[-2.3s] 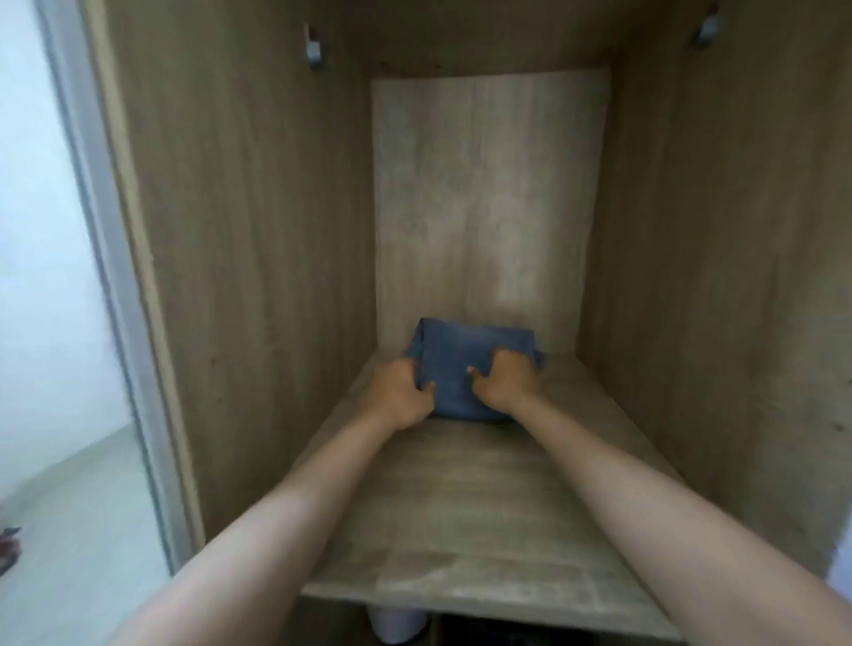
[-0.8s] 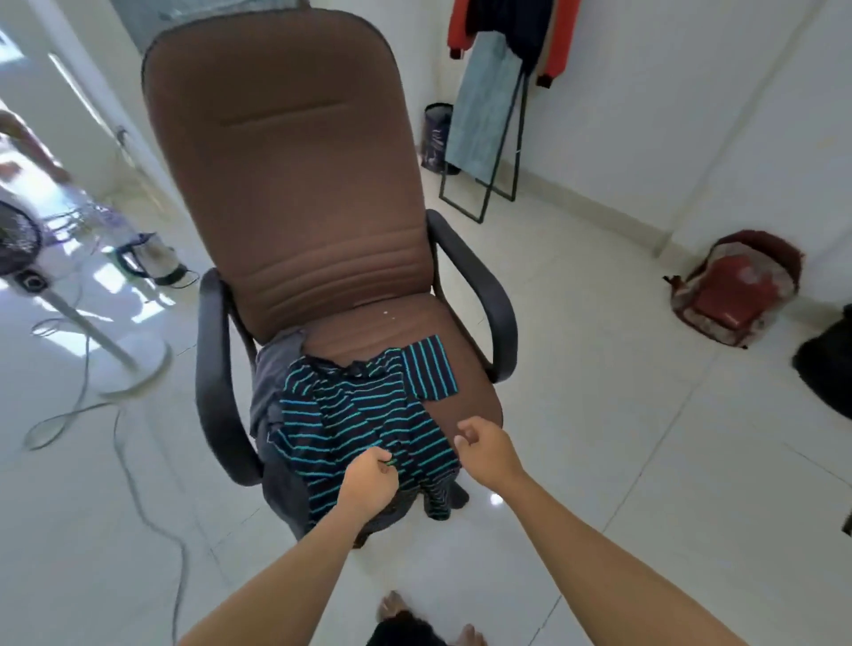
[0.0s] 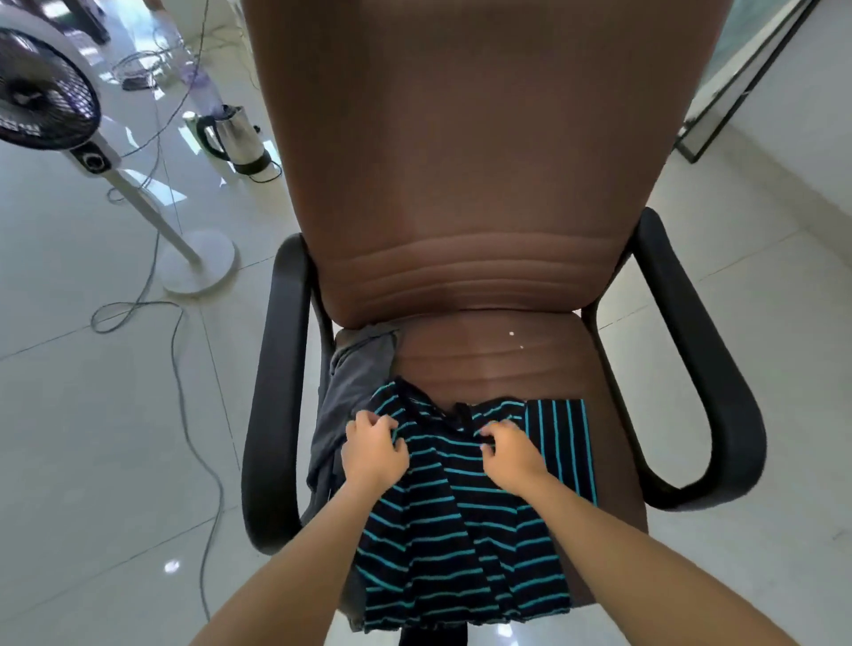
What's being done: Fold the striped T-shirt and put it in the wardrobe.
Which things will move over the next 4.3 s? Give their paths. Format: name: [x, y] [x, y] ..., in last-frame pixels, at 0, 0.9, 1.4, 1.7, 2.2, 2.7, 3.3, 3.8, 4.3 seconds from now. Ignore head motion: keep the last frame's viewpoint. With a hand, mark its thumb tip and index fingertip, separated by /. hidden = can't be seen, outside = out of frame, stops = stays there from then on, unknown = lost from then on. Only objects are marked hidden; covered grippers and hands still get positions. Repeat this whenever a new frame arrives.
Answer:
black and teal striped T-shirt: [459, 513] [453, 509] outside outside hidden hidden hidden hidden hidden
left hand: [402, 434]/[394, 420] [393, 424]/[405, 401] [341, 556]/[393, 535] outside unknown
right hand: [483, 439]/[480, 429] [494, 438]/[486, 429] [580, 596]/[583, 585] outside unknown

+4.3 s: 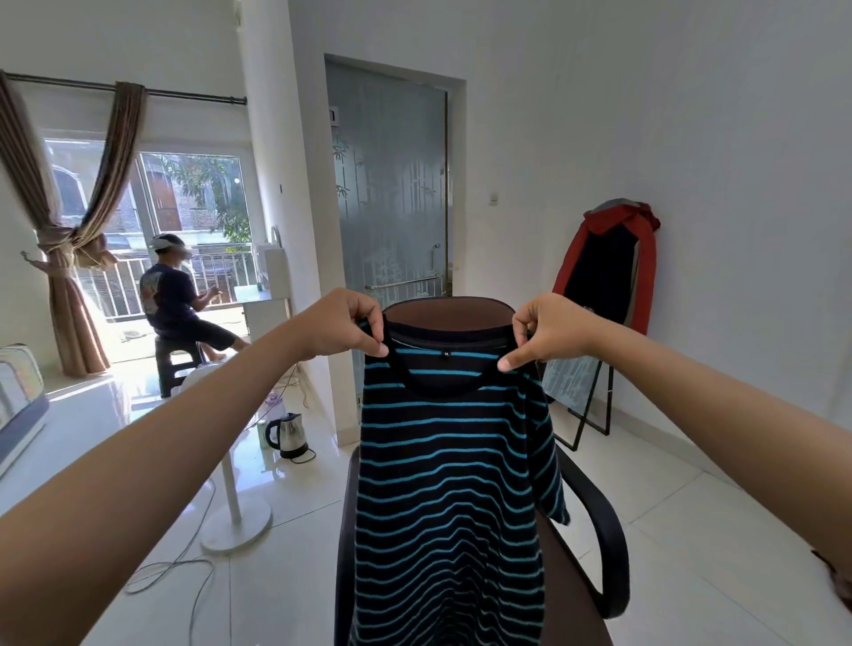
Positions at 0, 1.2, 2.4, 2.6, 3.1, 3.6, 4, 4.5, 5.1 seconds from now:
black and teal striped T-shirt: [451, 493] [455, 464] [455, 491] [464, 454] [473, 392] [490, 394] [523, 566] outside outside
left hand: [385, 355]/[376, 342] [379, 328]/[378, 314] [411, 355]/[407, 335] [419, 337]/[422, 323] [427, 318]/[444, 309] [444, 357]/[461, 346] [463, 531]/[485, 516] [471, 642]/[486, 633] [454, 594]/[460, 585]
right hand: [496, 365]/[523, 351] [525, 320]/[531, 302] [518, 350]/[518, 333] [512, 338]/[512, 321] [496, 314]/[494, 302] [514, 347]/[512, 335] [554, 510]/[548, 494] [554, 641]/[547, 622] [515, 602]/[513, 590]

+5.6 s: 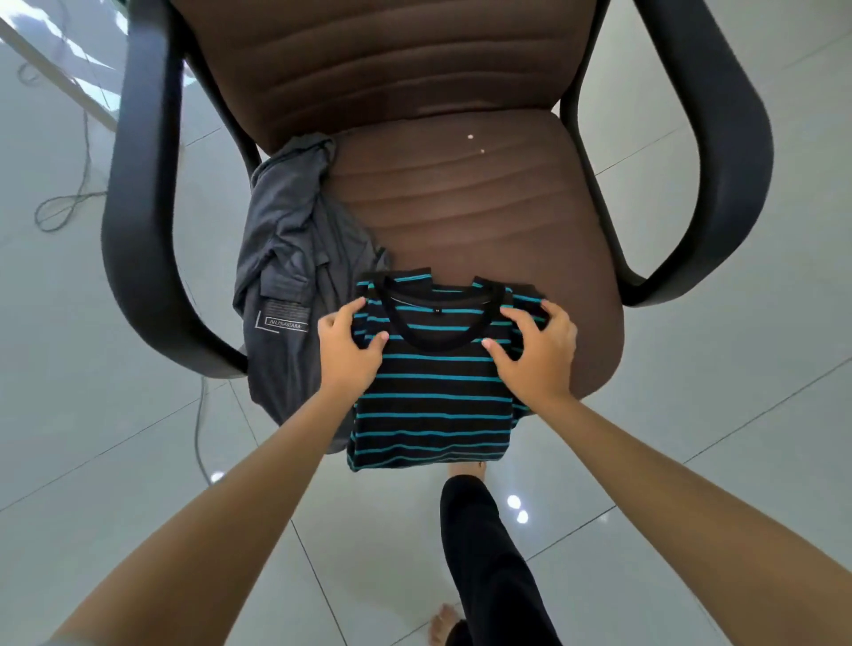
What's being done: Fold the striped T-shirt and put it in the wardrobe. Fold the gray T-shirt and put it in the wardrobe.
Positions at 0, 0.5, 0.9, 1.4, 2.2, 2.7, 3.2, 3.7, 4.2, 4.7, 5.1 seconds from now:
left hand: [385, 334]/[364, 301] [396, 367]/[400, 342] [381, 388]/[390, 346] unknown
right hand: [489, 341]/[505, 315] [470, 367]/[476, 324] [487, 380]/[502, 322] unknown

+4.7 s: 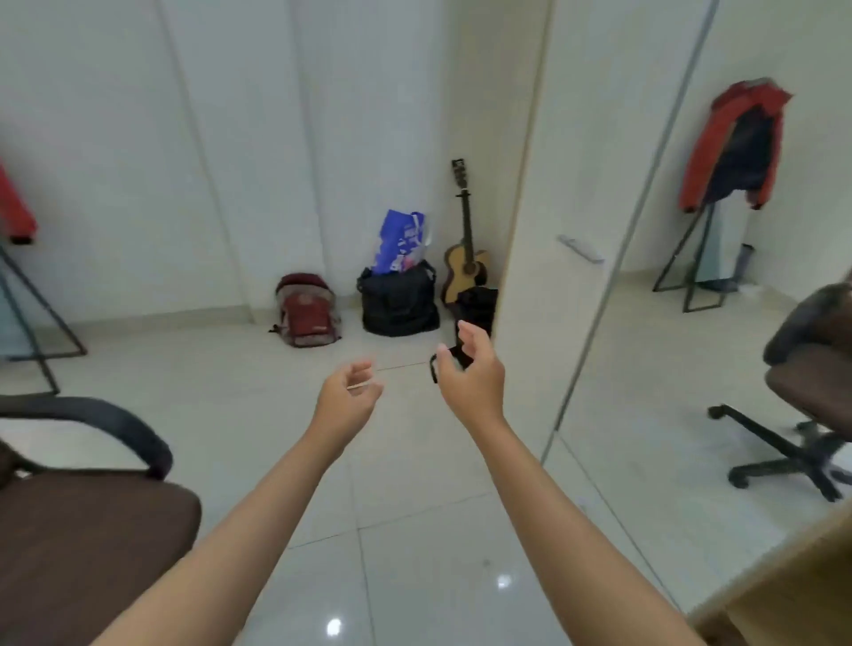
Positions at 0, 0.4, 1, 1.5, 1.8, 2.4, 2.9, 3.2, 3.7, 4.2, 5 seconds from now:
left hand: [380, 383]/[375, 364] outside outside outside outside outside outside outside outside outside outside
right hand: [440, 350]/[456, 324] outside outside outside outside outside outside outside outside outside outside

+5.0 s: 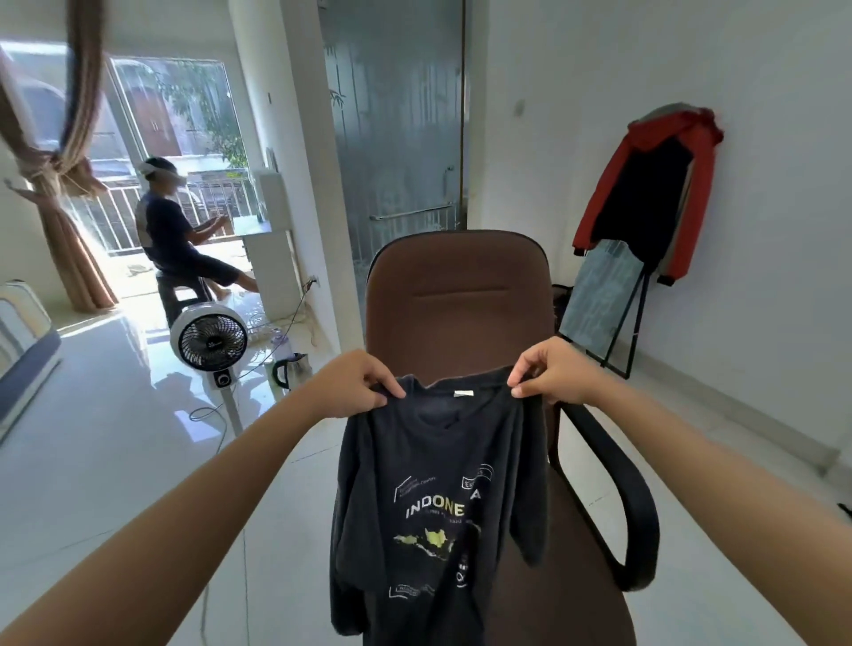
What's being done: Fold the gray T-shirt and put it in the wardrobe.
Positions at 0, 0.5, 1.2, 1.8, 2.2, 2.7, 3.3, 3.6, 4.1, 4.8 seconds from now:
gray Indonesia T-shirt: [437, 513] [520, 461] [612, 378] [602, 390] [610, 394] [623, 389] [640, 411] [627, 393] [553, 354] [499, 311]
left hand: [379, 400]/[403, 397] [446, 321]/[454, 315] [521, 248]/[509, 241] [517, 262]/[539, 249] [509, 266]/[515, 248] [518, 228]/[532, 208] [522, 270]/[553, 257] [533, 248]/[556, 227] [503, 236]/[497, 221] [462, 213]/[462, 203]
right hand: [515, 395]/[515, 390] [600, 333]/[601, 330] [648, 241]/[670, 226] [656, 253]/[649, 254] [653, 250]/[660, 235] [671, 231]/[689, 209] [661, 248]/[675, 228] [654, 236]/[676, 213] [586, 233]/[587, 223] [531, 213]/[522, 205]

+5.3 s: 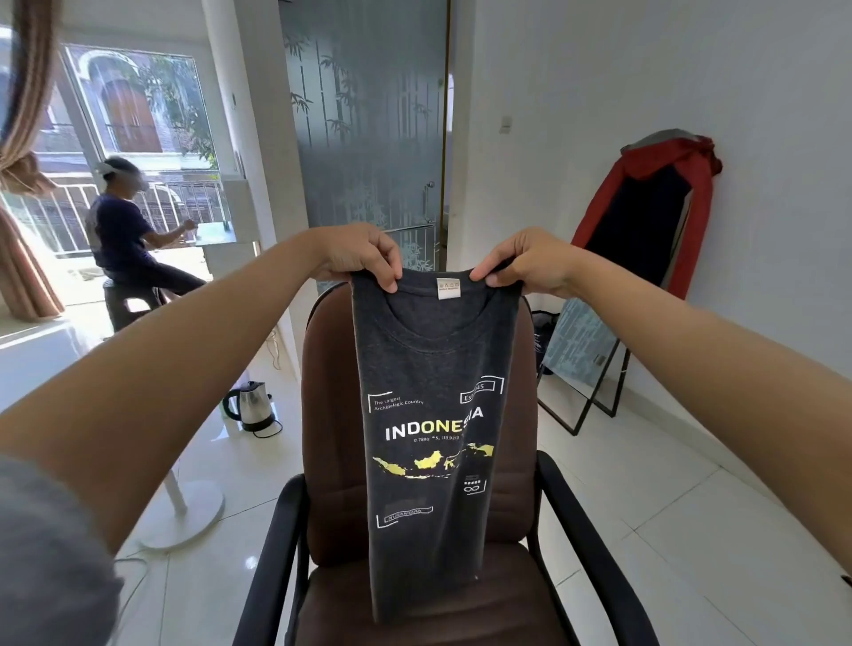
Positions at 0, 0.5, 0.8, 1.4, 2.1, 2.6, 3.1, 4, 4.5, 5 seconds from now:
gray Indonesia T-shirt: [434, 446] [432, 442] [425, 436] [428, 459] outside outside outside outside stops
left hand: [389, 293]/[396, 280] [383, 286]/[394, 274] [380, 284]/[397, 278] [377, 306]/[396, 295] outside outside outside outside outside outside
right hand: [491, 286]/[474, 281] [485, 285]/[467, 277] [483, 281]/[464, 274] [491, 305]/[471, 298] outside outside outside outside outside outside

